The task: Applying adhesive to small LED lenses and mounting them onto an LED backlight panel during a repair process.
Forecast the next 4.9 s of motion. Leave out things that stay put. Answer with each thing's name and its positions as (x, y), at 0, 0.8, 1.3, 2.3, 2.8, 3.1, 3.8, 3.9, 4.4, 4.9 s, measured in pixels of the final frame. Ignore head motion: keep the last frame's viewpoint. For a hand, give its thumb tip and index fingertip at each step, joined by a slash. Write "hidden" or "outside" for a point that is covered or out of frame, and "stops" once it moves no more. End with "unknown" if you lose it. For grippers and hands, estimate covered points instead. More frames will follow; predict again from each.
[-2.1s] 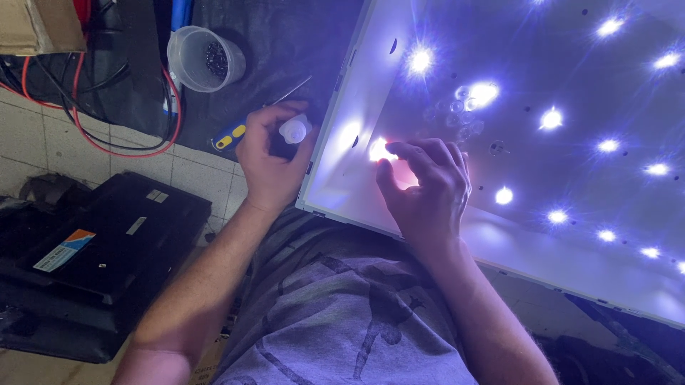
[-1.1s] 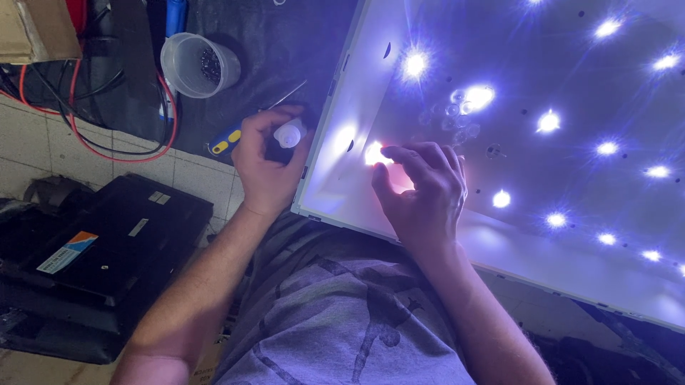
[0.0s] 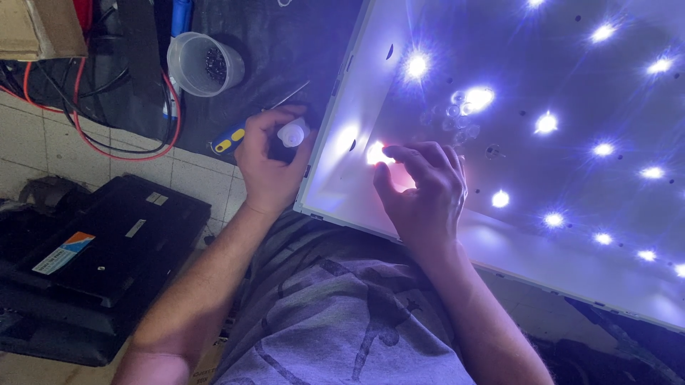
small white glue bottle: (292, 133) (292, 132) (291, 132) (297, 206) (435, 288) (428, 304) (432, 335) (434, 342) outside outside
small clear LED lens: hidden hidden hidden (463, 164) (459, 237) (450, 248) (538, 308) (548, 319) (550, 314) (560, 333)
left hand: (312, 129)/(290, 118) (311, 127)/(291, 117) (310, 126)/(290, 117) (329, 193)/(296, 191) (459, 319)/(454, 292) (450, 334)/(456, 285) (435, 384)/(438, 296) (439, 375)/(445, 306) outside/(531, 379) outside
right hand: (383, 164)/(384, 152) (381, 164)/(383, 152) (413, 166)/(412, 155) (469, 171)/(467, 163) (454, 241)/(469, 233) (453, 250)/(451, 251) (535, 320)/(551, 298) (538, 328)/(565, 314) (530, 320)/(577, 316) (544, 349)/(585, 328)

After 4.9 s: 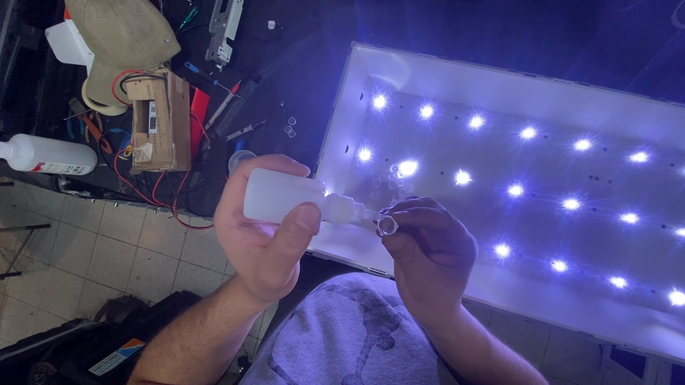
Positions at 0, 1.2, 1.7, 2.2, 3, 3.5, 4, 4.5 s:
small white glue bottle: (296, 200) (295, 200) (293, 201) (285, 203) (301, 210) (301, 211) (301, 216) (287, 211)
left hand: (311, 209)/(300, 178) (310, 211)/(296, 178) (310, 214)/(294, 178) (302, 214)/(293, 182) (320, 223)/(303, 186) (320, 224)/(302, 186) (321, 227)/(300, 190) (302, 223)/(292, 184)

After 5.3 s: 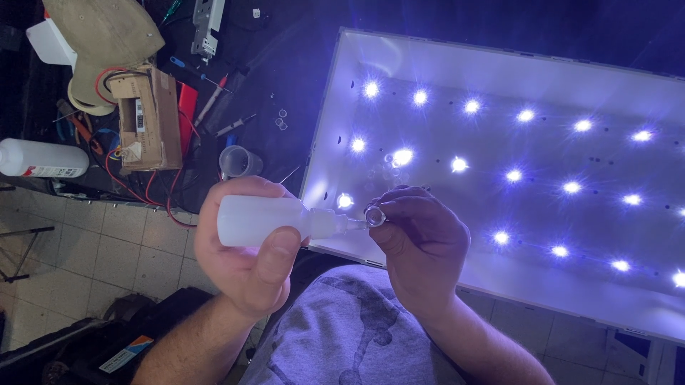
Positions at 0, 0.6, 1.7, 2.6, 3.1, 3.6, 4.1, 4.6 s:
small white glue bottle: (274, 221) (272, 227) (274, 227) (265, 181) (261, 186) (263, 189) (255, 181) (271, 186)
small clear LED lens: (375, 216) (374, 216) (374, 216) (386, 214) (446, 226) (437, 227) (430, 227) (401, 219)
left hand: (291, 233)/(275, 196) (290, 237)/(270, 198) (295, 240)/(272, 200) (249, 191)/(269, 160) (248, 197)/(268, 177) (250, 198)/(266, 182) (255, 195)/(260, 177) (270, 195)/(273, 184)
right hand: (369, 228)/(383, 209) (369, 228)/(381, 211) (370, 230)/(384, 210) (384, 227)/(395, 210) (444, 233)/(455, 223) (434, 235)/(441, 228) (426, 233)/(433, 234) (403, 224)/(400, 217)

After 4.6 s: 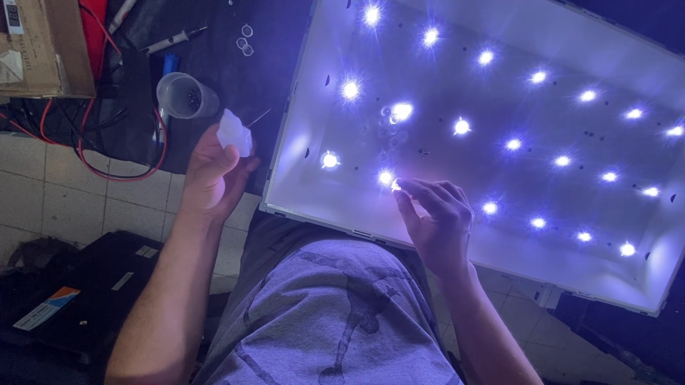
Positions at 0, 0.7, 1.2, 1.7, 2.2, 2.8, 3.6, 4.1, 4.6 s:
small clear LED lens: (396, 186) (386, 176) stops
left hand: (235, 146)/(237, 131) (259, 153)/(249, 133) (260, 151)/(250, 132) (259, 152)/(251, 134) stops
right hand: (397, 191)/(396, 184) (392, 188)/(395, 161) (391, 190)/(392, 160) (390, 191)/(392, 161) (389, 191)/(391, 162) (386, 186)/(391, 168) stops

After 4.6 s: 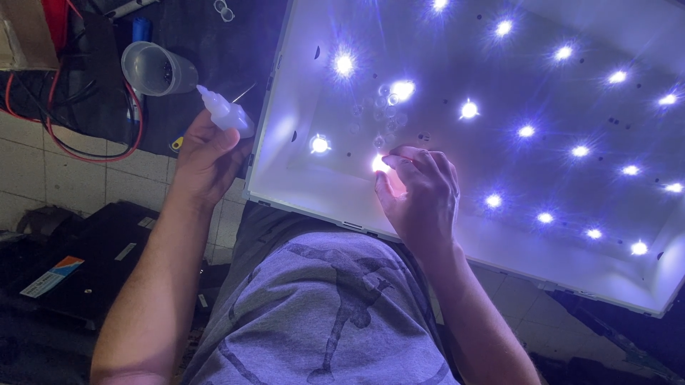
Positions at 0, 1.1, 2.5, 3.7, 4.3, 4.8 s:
small white glue bottle: (227, 112) (226, 112) (227, 112) (228, 114) (225, 102) (246, 104)
left hand: (238, 132)/(234, 118) (237, 132)/(233, 117) (238, 131)/(234, 118) (254, 129)/(238, 113) (251, 114)/(229, 100) (256, 109)/(238, 100)

